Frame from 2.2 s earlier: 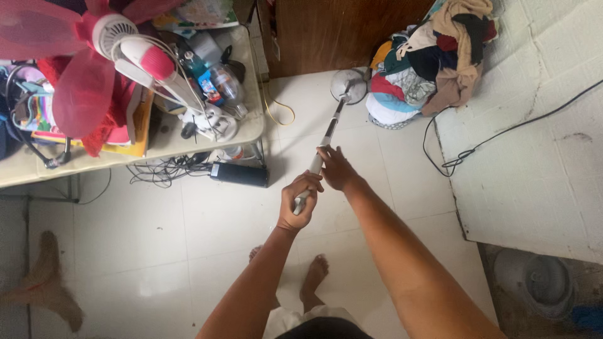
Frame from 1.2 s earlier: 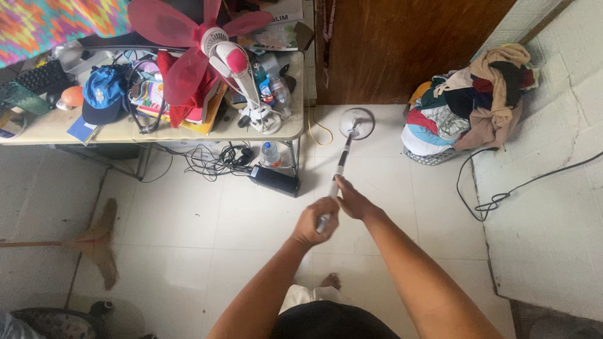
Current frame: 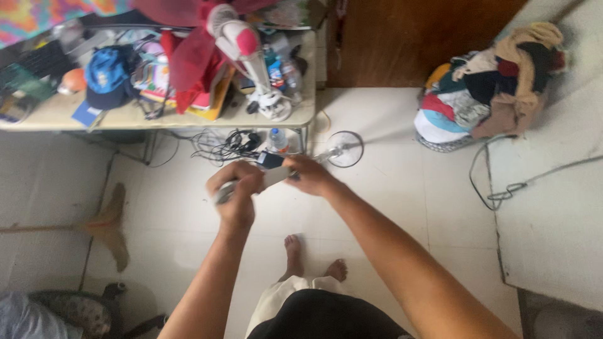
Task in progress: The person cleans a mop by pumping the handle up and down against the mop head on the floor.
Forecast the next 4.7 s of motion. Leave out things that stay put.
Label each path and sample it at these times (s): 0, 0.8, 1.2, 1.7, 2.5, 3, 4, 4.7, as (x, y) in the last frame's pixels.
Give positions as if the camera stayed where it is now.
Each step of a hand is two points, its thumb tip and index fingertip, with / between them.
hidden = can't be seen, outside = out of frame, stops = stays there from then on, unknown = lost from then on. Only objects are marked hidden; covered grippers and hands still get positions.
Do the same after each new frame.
spin mop with round head: (303, 168) (353, 160) (377, 174) (453, 194) (446, 190) (396, 185) (264, 240) (305, 192)
left hand: (252, 182)/(254, 189) (312, 189)/(318, 193) (321, 177)/(330, 182) (431, 225)/(436, 221) (416, 210)/(422, 208) (373, 194)/(367, 202) (196, 297)/(195, 310) (282, 262)/(285, 259)
right hand: (284, 181)/(287, 172) (332, 171)/(331, 165) (357, 180)/(360, 175) (435, 204)/(438, 193) (420, 199)/(424, 191) (374, 191)/(378, 180) (270, 241)/(264, 225) (313, 207)/(304, 191)

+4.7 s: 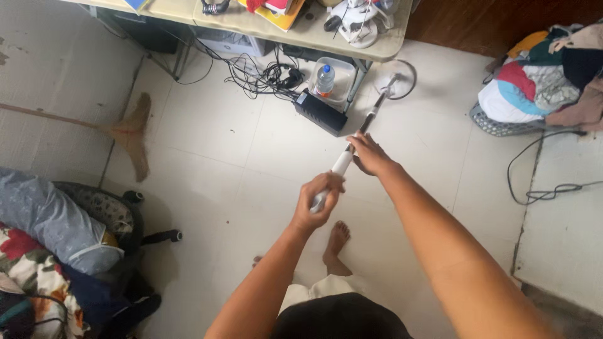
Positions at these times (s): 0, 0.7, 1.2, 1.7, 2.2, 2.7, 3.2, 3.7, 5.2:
spin mop with round head: (360, 134) (393, 122) (391, 144) (365, 237) (316, 315) (353, 264) (284, 263) (307, 199) (338, 156)
left hand: (333, 192)/(337, 190) (400, 187)/(397, 189) (330, 169)/(334, 175) (279, 263)/(281, 268) outside outside outside (231, 241)/(236, 245) (249, 120)/(247, 134)
right hand: (354, 159)/(349, 139) (375, 129)/(369, 131) (347, 152)/(353, 142) (323, 223)/(331, 212) (299, 293)/(297, 286) (342, 265)/(337, 253) (261, 267)/(263, 255) (296, 204)/(297, 195) (316, 156)/(325, 150)

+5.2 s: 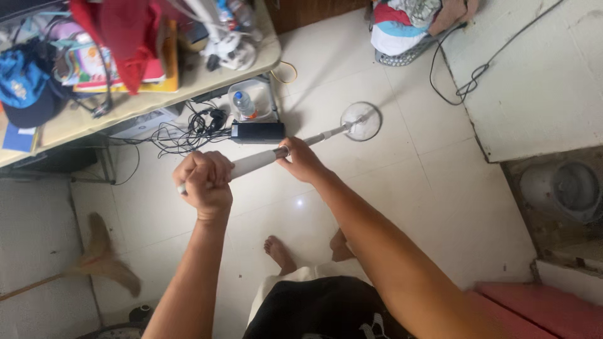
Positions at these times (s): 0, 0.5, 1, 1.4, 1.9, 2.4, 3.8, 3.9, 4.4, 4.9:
spin mop with round head: (297, 147) (397, 131) (352, 129) (420, 133) (357, 137) (294, 118) (445, 170) (452, 175) (387, 198) (412, 214)
left hand: (203, 165)/(209, 179) (356, 158)/(357, 164) (265, 119)/(264, 146) (374, 134)/(379, 142) (285, 136)/(287, 146) (201, 91)/(197, 105) (429, 167)/(415, 176) (430, 179)/(422, 188) (348, 207)/(340, 215) (399, 232)/(389, 239)
right hand: (279, 160)/(283, 150) (375, 148)/(375, 144) (320, 147)/(324, 137) (395, 145)/(397, 139) (334, 148)/(338, 144) (276, 132)/(281, 126) (407, 167)/(413, 159) (411, 177)/(419, 165) (361, 197)/(368, 185) (387, 215)/(393, 201)

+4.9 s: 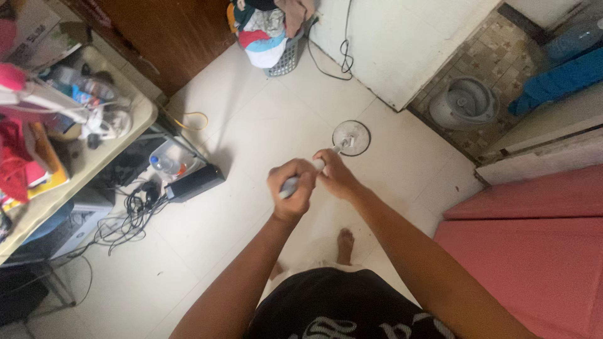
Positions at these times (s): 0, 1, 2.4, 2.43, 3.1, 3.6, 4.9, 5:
spin mop with round head: (325, 160) (403, 114) (327, 136) (328, 136) (368, 110) (369, 101) (398, 78) (402, 75)
left hand: (306, 176)/(305, 186) (413, 135)/(407, 146) (310, 158)/(315, 162) (307, 160)/(312, 165) (312, 99)/(311, 112) (323, 74)/(319, 90) (362, 26)/(359, 40) (367, 23)/(363, 38)
right hand: (320, 176)/(316, 161) (382, 141)/(379, 129) (325, 154)/(317, 143) (323, 155)/(318, 145) (338, 130)/(341, 120) (338, 122)/(342, 113) (364, 102)/(368, 93) (367, 102)/(370, 94)

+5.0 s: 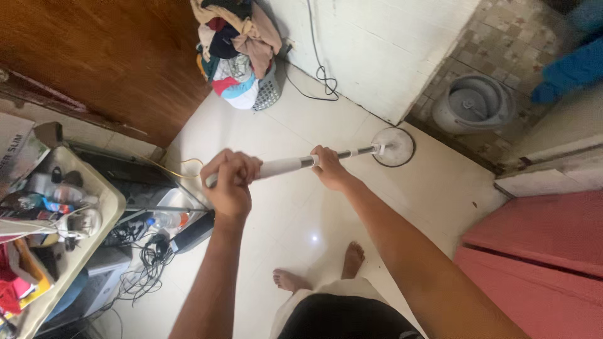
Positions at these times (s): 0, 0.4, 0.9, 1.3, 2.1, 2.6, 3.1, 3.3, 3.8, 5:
spin mop with round head: (323, 158) (308, 144) (298, 148) (340, 159) (291, 229) (176, 307) (183, 271) (184, 285) (214, 268) outside
left hand: (237, 160)/(234, 179) (251, 176)/(258, 189) (200, 160)/(204, 176) (267, 178)/(269, 192) (228, 292)/(235, 299) outside outside outside outside outside
right hand: (311, 168)/(313, 158) (299, 162)/(296, 152) (285, 159)/(283, 151) (335, 174)/(330, 160) (298, 222)/(298, 200) (209, 289)/(194, 273) (219, 264)/(206, 260) (214, 274)/(201, 271) (237, 257)/(220, 259) outside

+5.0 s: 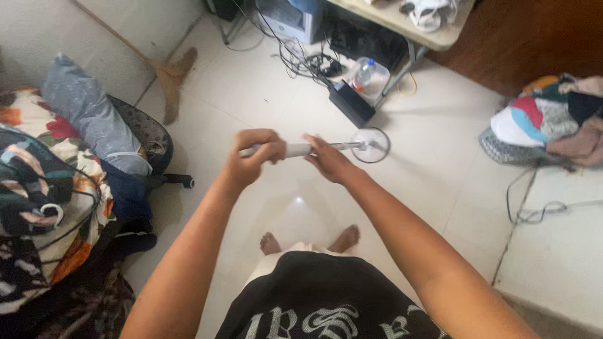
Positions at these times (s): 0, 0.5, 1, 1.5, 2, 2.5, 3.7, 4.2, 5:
spin mop with round head: (322, 148) (322, 158) (326, 131) (373, 102) (352, 39) (378, 65) (454, 138) (429, 104) (392, 81)
left hand: (272, 149)/(274, 155) (279, 173)/(276, 182) (269, 132)/(275, 138) (333, 87)/(330, 100) outside (335, 20)/(334, 30) (426, 95)/(412, 104) (384, 0)/(372, 33) outside/(341, 20)
right hand: (306, 160)/(305, 142) (314, 172)/(314, 160) (310, 147)/(311, 141) (360, 123)/(358, 115) (333, 65)/(340, 61) (360, 90)/(367, 80) (418, 150)/(426, 144) (386, 111)/(396, 106) (366, 98)/(369, 92)

